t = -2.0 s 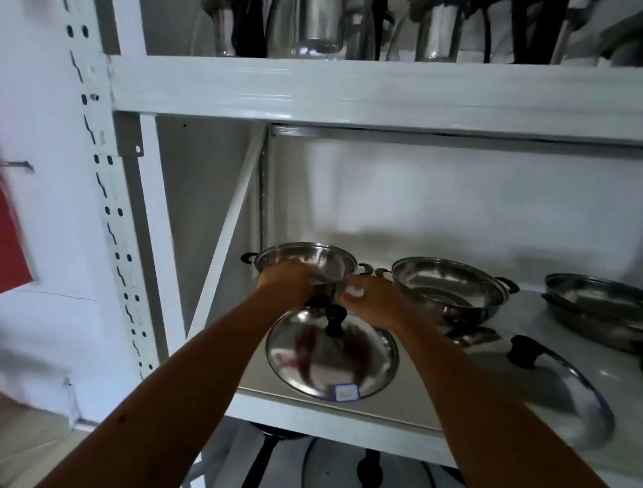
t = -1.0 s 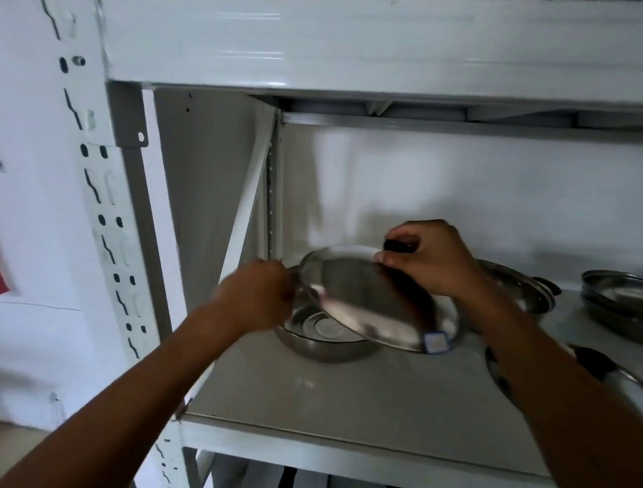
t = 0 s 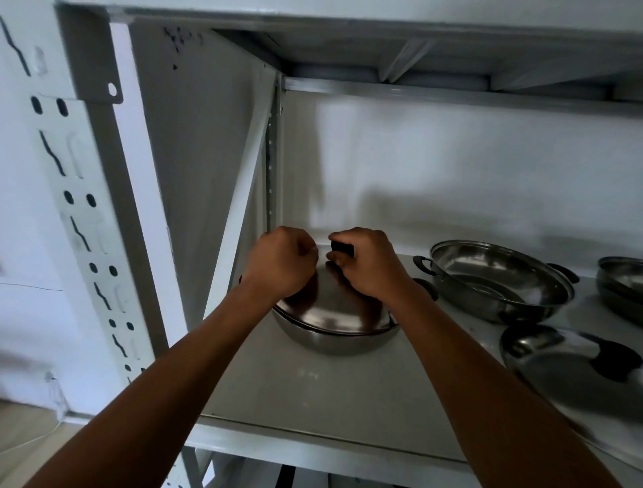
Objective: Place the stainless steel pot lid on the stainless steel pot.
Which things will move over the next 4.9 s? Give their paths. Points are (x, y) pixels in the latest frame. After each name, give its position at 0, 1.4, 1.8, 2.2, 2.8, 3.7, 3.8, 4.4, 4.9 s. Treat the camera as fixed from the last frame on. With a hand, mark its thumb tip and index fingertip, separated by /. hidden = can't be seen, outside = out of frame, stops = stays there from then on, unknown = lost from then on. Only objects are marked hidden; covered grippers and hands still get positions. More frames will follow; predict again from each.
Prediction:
stainless steel lid with sticker: (335, 299) (334, 299) (298, 276) stops
stainless steel lid with black knob: (588, 387) (588, 387) (588, 387) (588, 387) (610, 407) (555, 303) (536, 303) (519, 308) (513, 304)
stainless steel pot: (499, 282) (499, 282) (499, 282) (499, 282) (521, 279) (535, 352) stops
left hand: (310, 246)/(316, 251) (324, 257)/(328, 261) (425, 268)/(424, 261) (568, 302)/(566, 289) (533, 304)/(534, 305) (546, 295)/(552, 303) (519, 268)/(528, 274) (492, 262)/(499, 268) (495, 266)/(500, 274)
right hand: (331, 252)/(331, 245) (334, 255)/(328, 245) (439, 276)/(439, 256) (596, 310)/(577, 283) (629, 372)/(612, 356) (582, 270)/(573, 256) (562, 270)/(552, 260) (549, 273)/(545, 270) (549, 273)/(547, 278)

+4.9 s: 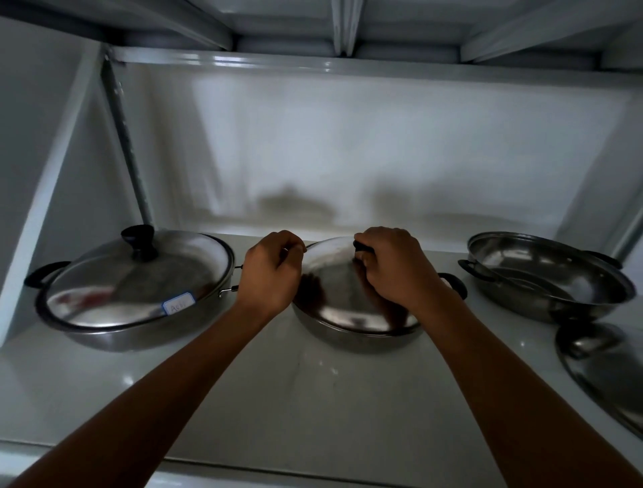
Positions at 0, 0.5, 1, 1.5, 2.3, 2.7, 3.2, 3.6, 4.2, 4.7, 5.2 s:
stainless steel lid with black knob: (352, 286) (352, 286) (368, 295) (360, 280) stops
stainless steel lid with black knob: (605, 370) (605, 370) (605, 370) (605, 370) (605, 370) outside outside outside outside outside outside
stainless steel pot: (550, 276) (550, 276) (550, 276) (550, 276) (550, 276) (546, 274) (529, 291) (563, 352) stops
left hand: (295, 246)/(303, 254) (293, 251)/(302, 259) (367, 251)/(372, 245) (496, 288)/(487, 261) outside/(626, 281) (598, 305)/(586, 306) (603, 340)/(614, 337) (616, 291)/(614, 286) (583, 278)/(573, 268) (589, 282)/(572, 281) (586, 287)/(572, 285)
right hand: (364, 251)/(365, 257) (365, 251)/(363, 249) (368, 260)/(370, 228) (517, 296)/(519, 261) outside outside outside outside (606, 272)/(628, 277) (606, 269)/(600, 271) (605, 270)/(602, 277)

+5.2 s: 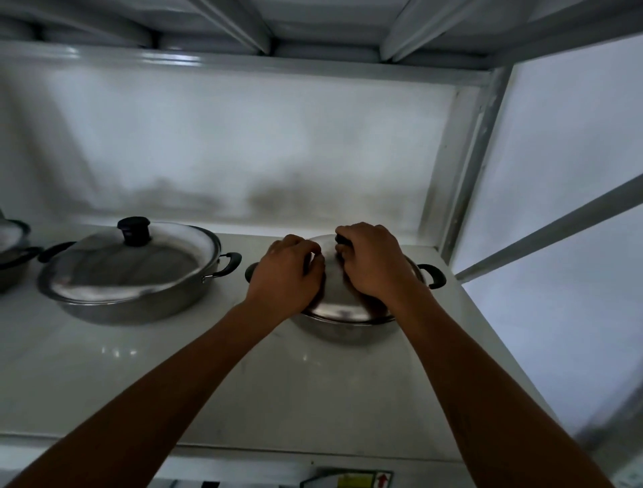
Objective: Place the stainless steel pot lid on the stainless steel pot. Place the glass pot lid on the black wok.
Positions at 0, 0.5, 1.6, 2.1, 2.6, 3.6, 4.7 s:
stainless steel lid with black knob: (342, 284) (344, 282) (303, 274) stops
glass lid with black handle: hidden hidden (114, 471) (114, 471) (114, 471) outside (53, 410)
black wok: hidden hidden outside outside outside (8, 395) (46, 431)
left hand: (316, 258)/(318, 258) (313, 267)/(313, 268) outside outside outside outside outside
right hand: (342, 243)/(346, 250) (338, 250)/(337, 227) outside outside outside/(37, 445) outside (22, 405)/(20, 417)

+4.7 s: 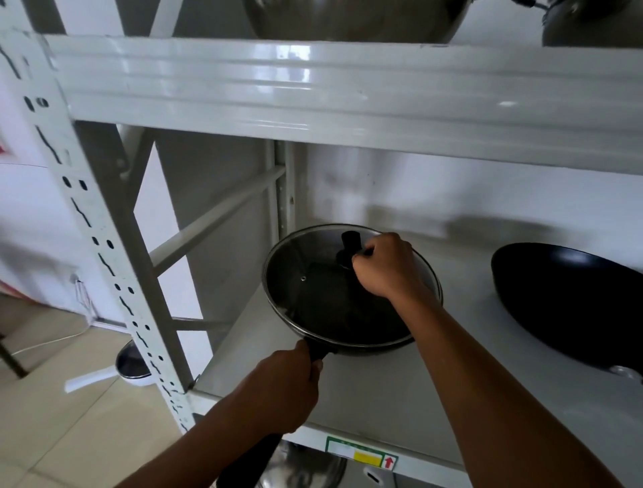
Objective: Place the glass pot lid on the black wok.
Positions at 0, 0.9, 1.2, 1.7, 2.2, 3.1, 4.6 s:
black wok: (575, 304) (575, 304) (575, 304) (575, 304) (570, 302) (623, 347) (510, 316)
left hand: (319, 353)/(314, 354) (324, 353)/(306, 359) (421, 322)/(397, 299) outside outside outside outside
right hand: (363, 258)/(368, 270) (366, 250)/(373, 248) (448, 276)/(460, 265) outside outside outside outside

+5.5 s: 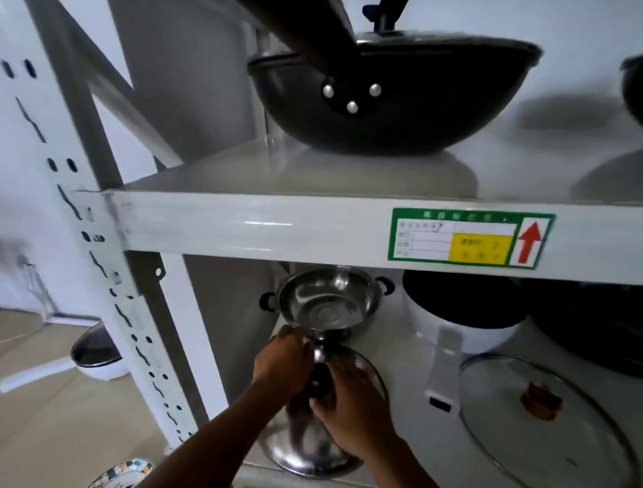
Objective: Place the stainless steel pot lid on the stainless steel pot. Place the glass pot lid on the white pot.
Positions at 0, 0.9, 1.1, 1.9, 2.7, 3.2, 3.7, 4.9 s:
stainless steel lid with black knob: (316, 418) (328, 412) (324, 370) (320, 356) (322, 357) (297, 350) stops
stainless steel pot: (328, 300) (284, 358) (273, 372) (318, 404) stops
glass lid with gold crown knob: (548, 423) (548, 423) (548, 423) (548, 423) (548, 423) (548, 423) (548, 423) (592, 378)
white pot with long handle: (464, 312) (464, 312) (464, 312) (464, 312) (464, 312) (464, 312) (464, 312) (481, 346)
right hand: (311, 395)/(325, 351) (362, 380)/(371, 350) (340, 330)/(353, 309) (320, 332)/(325, 310) (312, 342)/(324, 313) (461, 340)/(471, 310) (560, 363)/(554, 326) (612, 346)/(588, 323)

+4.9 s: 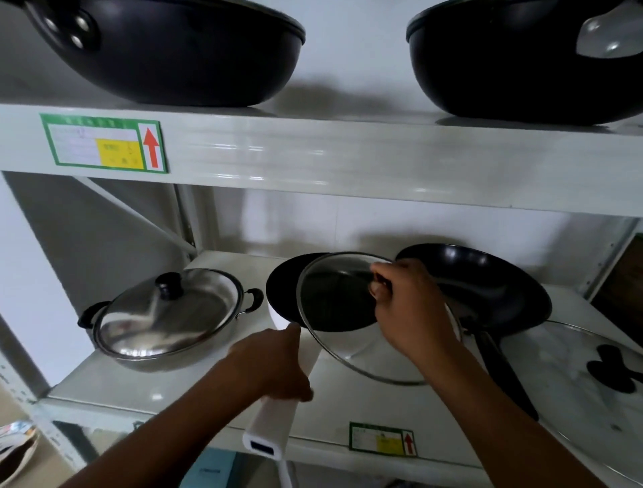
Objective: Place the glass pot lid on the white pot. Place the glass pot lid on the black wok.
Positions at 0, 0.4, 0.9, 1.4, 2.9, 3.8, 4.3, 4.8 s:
glass lid with gold crown knob: (374, 317) (340, 291) (328, 291) (320, 289) stops
white pot with long handle: (316, 300) (318, 314) (320, 320) (324, 320) (357, 328) stops
glass lid with black handle: (583, 387) (583, 387) (583, 387) (583, 387) (641, 408) outside (574, 327) (537, 323)
black wok: (480, 289) (480, 289) (480, 289) (480, 289) (442, 284) (452, 299) (461, 327) (465, 329)
left hand: (313, 386)/(295, 334) (321, 362)/(289, 351) (320, 358)/(291, 348) (342, 340)/(315, 338) (510, 365)/(495, 346) (534, 394)/(515, 379) (581, 437)/(550, 407) (580, 431)/(546, 398)
right hand: (380, 285)/(371, 268) (341, 272)/(329, 266) (330, 272)/(322, 269) (341, 279)/(345, 252) outside outside (571, 290)/(560, 286) (535, 291)/(529, 299)

